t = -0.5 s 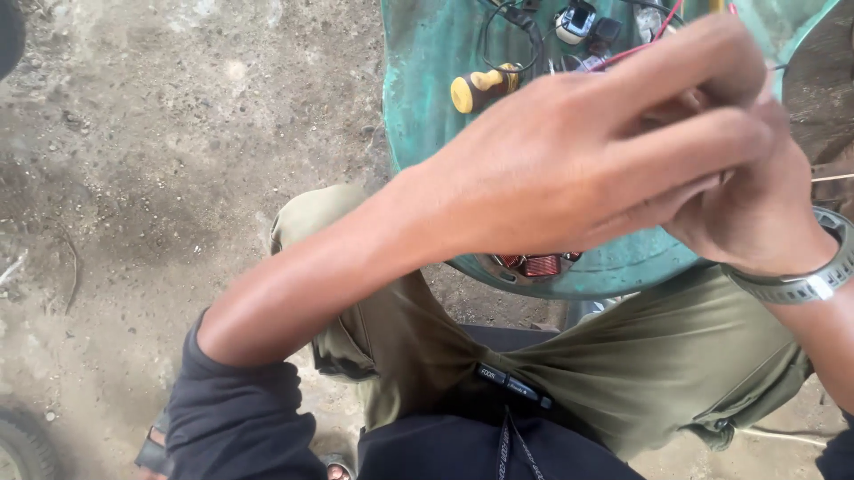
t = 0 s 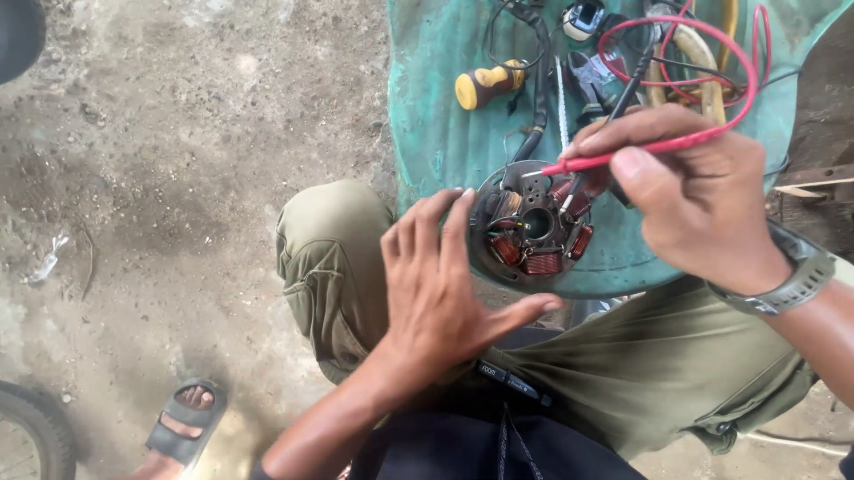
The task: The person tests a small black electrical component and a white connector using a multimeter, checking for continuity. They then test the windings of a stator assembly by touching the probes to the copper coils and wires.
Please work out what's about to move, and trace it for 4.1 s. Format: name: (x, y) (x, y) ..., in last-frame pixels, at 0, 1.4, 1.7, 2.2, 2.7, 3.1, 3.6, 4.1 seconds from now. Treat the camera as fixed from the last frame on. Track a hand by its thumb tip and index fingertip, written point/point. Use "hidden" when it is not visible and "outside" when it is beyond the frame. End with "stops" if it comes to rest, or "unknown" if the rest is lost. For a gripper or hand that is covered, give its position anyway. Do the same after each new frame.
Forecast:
stator assembly with copper coils: (532, 225) (544, 215) (540, 213) (559, 215) (566, 227) (579, 231) (543, 220) (521, 214)
red and black multimeter probes: (621, 152) (679, 147) (751, 61) (658, 85) stops
left hand: (560, 301)/(468, 194) (570, 255)/(512, 191) (573, 265)/(497, 182) (568, 246)/(545, 199) (568, 244)/(549, 200) (562, 240)/(560, 208) (525, 234)/(533, 188) (554, 258)/(504, 184)
right hand: (620, 148)/(593, 150) (689, 154)/(730, 190) (718, 67)/(743, 94) (653, 90)/(693, 48) (591, 244)/(576, 199) (752, 112)/(742, 92) (683, 136)/(685, 118) (600, 189)/(646, 157)

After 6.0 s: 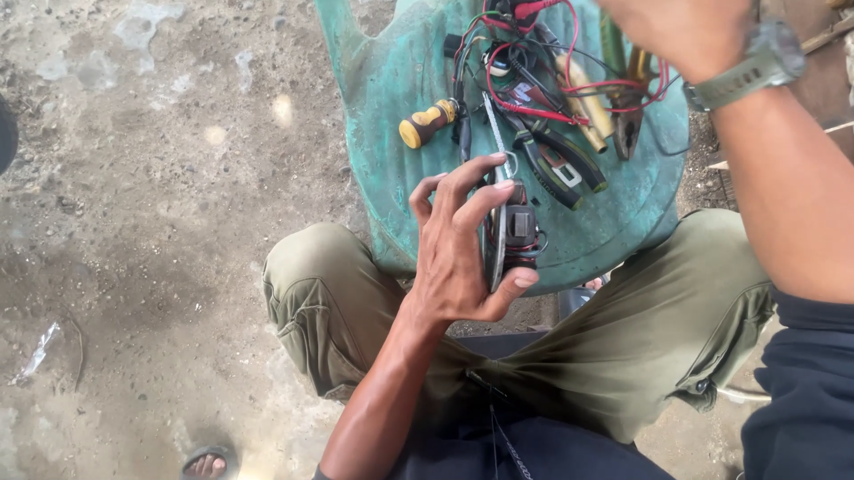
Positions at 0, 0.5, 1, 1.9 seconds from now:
green and yellow combination pliers: hidden hidden (698, 111) (596, 180)
left hand: (533, 273)/(508, 190) (526, 280)/(509, 194) (529, 278)/(522, 200) (518, 282)/(536, 208)

